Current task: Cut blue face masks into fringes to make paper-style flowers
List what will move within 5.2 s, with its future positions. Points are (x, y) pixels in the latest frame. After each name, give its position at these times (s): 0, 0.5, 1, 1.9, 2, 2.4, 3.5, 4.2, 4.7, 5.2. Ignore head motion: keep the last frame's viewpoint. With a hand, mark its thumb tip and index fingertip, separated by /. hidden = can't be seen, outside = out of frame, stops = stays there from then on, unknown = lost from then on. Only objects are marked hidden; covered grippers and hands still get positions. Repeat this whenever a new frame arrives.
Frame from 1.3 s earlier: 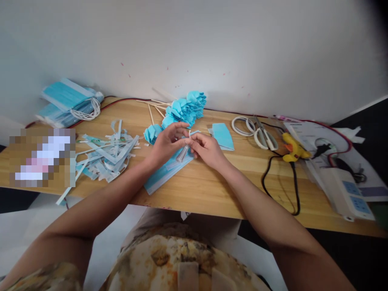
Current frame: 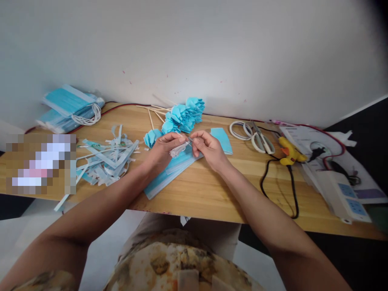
bundle of white mask strips tied with elastic cord: (182, 147) (182, 152) (187, 164) (183, 154) (183, 152) (185, 153) (187, 152) stops
left hand: (187, 139)/(182, 141) (188, 144)/(185, 148) (195, 159)/(193, 163) (188, 144)/(185, 150) (188, 142)/(185, 148) (188, 143)/(185, 150) (187, 148)/(186, 148) (186, 147)/(185, 135) (184, 147)/(185, 134) (185, 144)/(184, 146)
right hand: (193, 138)/(190, 139) (194, 140)/(191, 135) (190, 143)/(187, 133) (192, 141)/(189, 133) (193, 140)/(191, 133) (188, 145)/(188, 148) (187, 149)/(189, 150) (188, 146)/(188, 147) stops

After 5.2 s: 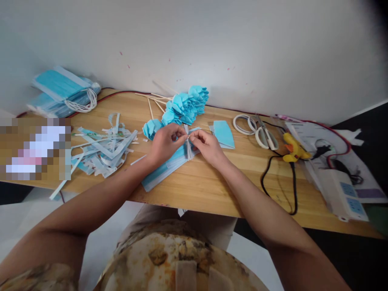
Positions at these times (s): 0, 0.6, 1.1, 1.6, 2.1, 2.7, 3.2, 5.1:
bundle of white mask strips tied with elastic cord: (189, 143) (194, 135) (200, 130) (195, 132) (198, 137) (204, 135) (228, 146) (119, 100)
left hand: (186, 136)/(185, 138) (183, 140)/(184, 143) (187, 138)/(186, 141) (198, 143)/(196, 143) (197, 151)/(197, 149) (193, 135)/(196, 131) (194, 141)/(197, 135) (122, 104)/(119, 102)
right hand: (190, 137)/(190, 141) (200, 127)/(201, 132) (211, 117)/(209, 125) (208, 120)/(202, 124) (201, 126)/(195, 130) (203, 125)/(201, 133) (222, 147)/(216, 150) (209, 112)/(202, 117)

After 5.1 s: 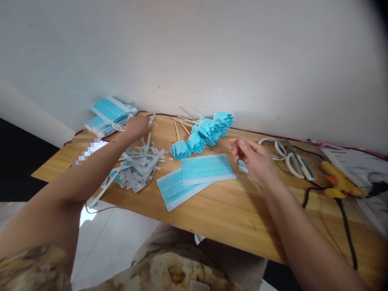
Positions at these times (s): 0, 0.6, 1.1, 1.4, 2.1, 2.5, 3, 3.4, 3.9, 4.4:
blue face mask without ear loops: (207, 168) (207, 168) (204, 170) (210, 163) (228, 145) (224, 150) (232, 162) (227, 168) (220, 159) (228, 153)
left hand: (153, 125)/(150, 123) (171, 127)/(168, 118) (194, 212)/(197, 208) (194, 214)/(199, 207) (230, 151)/(226, 142) (227, 150)/(221, 147) (230, 154)/(224, 163) (230, 153)/(223, 161) (216, 140)/(214, 148) (228, 155)/(223, 147)
right hand: (238, 140)/(228, 143) (235, 146)/(230, 152) (209, 178)/(206, 174) (225, 166)/(219, 165) (251, 146)/(238, 139) (236, 151)/(237, 160) (244, 149)/(234, 147) (239, 150)/(231, 156) (242, 149)/(232, 158) (246, 148)/(245, 164)

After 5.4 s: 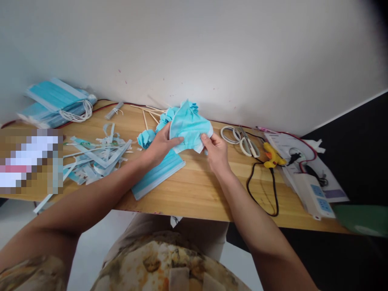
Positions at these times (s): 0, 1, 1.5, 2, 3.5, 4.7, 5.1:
blue face mask without ear loops: (190, 130) (197, 135) (196, 135) (196, 137) (193, 156) (185, 156) (183, 151)
left hand: (189, 138)/(186, 123) (180, 127)/(176, 136) (175, 122)/(171, 134) (187, 135)/(183, 129) (192, 151)/(197, 148) (195, 155)/(189, 147) (194, 148)/(187, 144)
right hand: (202, 134)/(200, 142) (228, 123)/(223, 135) (228, 124)/(223, 136) (229, 123)/(221, 134) (212, 132)/(201, 123) (205, 132)/(202, 127) (250, 126)/(247, 122)

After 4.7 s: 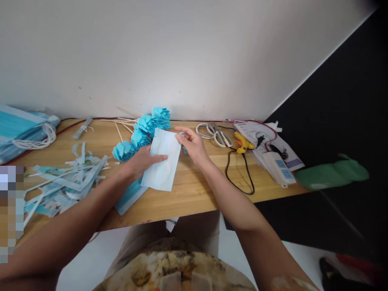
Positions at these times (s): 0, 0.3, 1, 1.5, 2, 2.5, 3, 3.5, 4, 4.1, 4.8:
blue face mask without ear loops: (163, 160) (160, 156) (159, 152) (160, 151) (156, 150) (155, 151) (155, 152) (153, 151) (152, 151) (152, 151) (154, 154)
white-handled scissors: (219, 135) (221, 138) (230, 127) (198, 131) (192, 146) (188, 150) (187, 150) (187, 150) stops
left hand: (172, 156)/(166, 150) (169, 151)/(164, 148) (165, 144)/(162, 144) (164, 142)/(162, 145) (161, 142)/(155, 148) (162, 144)/(154, 150) (163, 145)/(153, 152) (161, 142)/(153, 150) (160, 142)/(154, 148) (160, 142)/(154, 148) (160, 145)/(157, 147)
right hand: (176, 134)/(174, 129) (217, 121)/(215, 117) (226, 130)/(225, 123) (201, 133)/(186, 130) (190, 154)/(181, 147) (186, 159)/(180, 152) (185, 160)/(181, 153) (183, 159)/(180, 152) (184, 160)/(180, 152) (183, 160)/(180, 152) (183, 161)/(177, 156)

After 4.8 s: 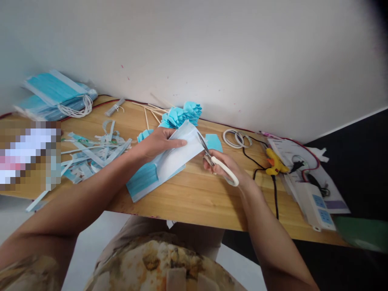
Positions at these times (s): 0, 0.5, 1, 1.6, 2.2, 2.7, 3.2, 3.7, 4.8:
blue face mask without ear loops: (179, 151) (179, 152) (180, 154) (180, 153) (178, 153) (179, 157) (178, 155) (177, 157) (177, 159)
right hand: (211, 169)/(202, 159) (212, 170)/(204, 164) (208, 169)/(204, 162) (207, 167)/(201, 159) (206, 170)/(201, 161) (207, 168)/(202, 166) (205, 170)/(200, 162) (206, 171)/(202, 166) (201, 169)/(204, 168)

